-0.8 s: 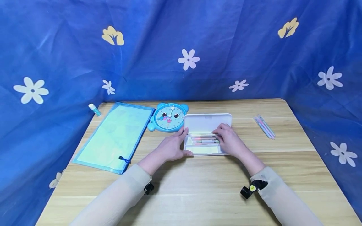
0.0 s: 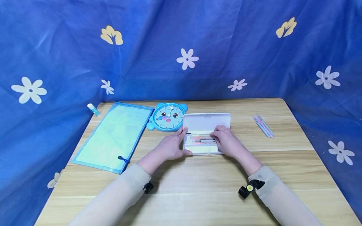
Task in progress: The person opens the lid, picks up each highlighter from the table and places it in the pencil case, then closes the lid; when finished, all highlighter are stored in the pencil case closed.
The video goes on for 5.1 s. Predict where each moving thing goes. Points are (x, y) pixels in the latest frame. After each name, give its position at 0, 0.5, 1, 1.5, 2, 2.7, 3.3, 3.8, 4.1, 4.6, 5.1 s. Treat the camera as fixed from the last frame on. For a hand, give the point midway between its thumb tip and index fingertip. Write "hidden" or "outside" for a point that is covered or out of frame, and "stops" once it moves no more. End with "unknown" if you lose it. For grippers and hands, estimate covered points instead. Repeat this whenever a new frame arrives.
blue highlighter: (262, 127) (262, 127) (262, 127) (262, 127) (262, 127) (260, 127) (255, 117) (231, 121) (218, 127) (207, 140) (202, 147)
right hand: (203, 138) (216, 133) (246, 132) (267, 140) (262, 135) (255, 133) (255, 125) (230, 124) (217, 131) (205, 140) (200, 147)

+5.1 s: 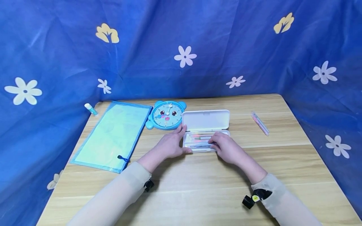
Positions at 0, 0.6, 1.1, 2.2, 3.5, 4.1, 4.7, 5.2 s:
pink highlighter: (260, 124) (260, 124) (260, 124) (259, 124) (225, 122) (203, 142) (201, 146) (201, 146)
right hand: (200, 145) (201, 147) (217, 138) (255, 130) (222, 125) (200, 141) (199, 146) (199, 146)

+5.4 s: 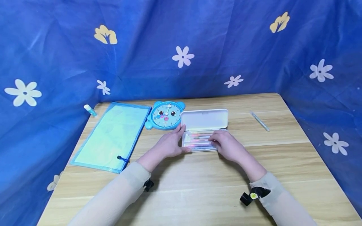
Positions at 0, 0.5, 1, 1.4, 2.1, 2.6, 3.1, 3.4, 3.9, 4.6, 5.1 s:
gray-green highlighter: (260, 121) (260, 121) (260, 121) (260, 120) (255, 115) (237, 118) (218, 128) (208, 133) (201, 142) stops
right hand: (201, 142) (219, 133) (244, 122) (253, 123) (252, 120) (235, 122) (215, 131) (205, 135) (196, 142) stops

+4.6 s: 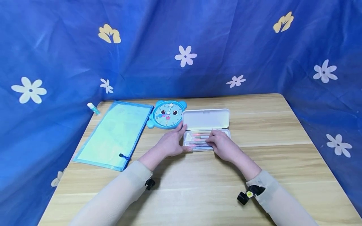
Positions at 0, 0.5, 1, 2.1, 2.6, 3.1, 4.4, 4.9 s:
white pencil case: (207, 129) (207, 129) (207, 129) (207, 129) (207, 129) (207, 130) (208, 135) (209, 137)
left hand: (180, 136) (180, 136) (180, 136) (180, 136) (180, 137) (176, 133) (177, 129) (177, 129)
right hand: (198, 143) (198, 143) (204, 133) (219, 110) (216, 113) (216, 114) (219, 122) (219, 128)

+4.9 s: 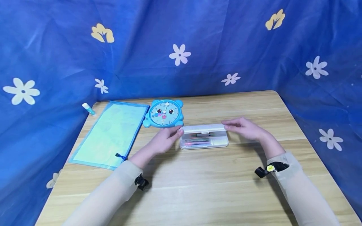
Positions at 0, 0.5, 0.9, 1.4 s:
left hand: (173, 128) (174, 133) (175, 136) (176, 138)
right hand: (214, 126) (214, 131) (213, 134) (212, 135)

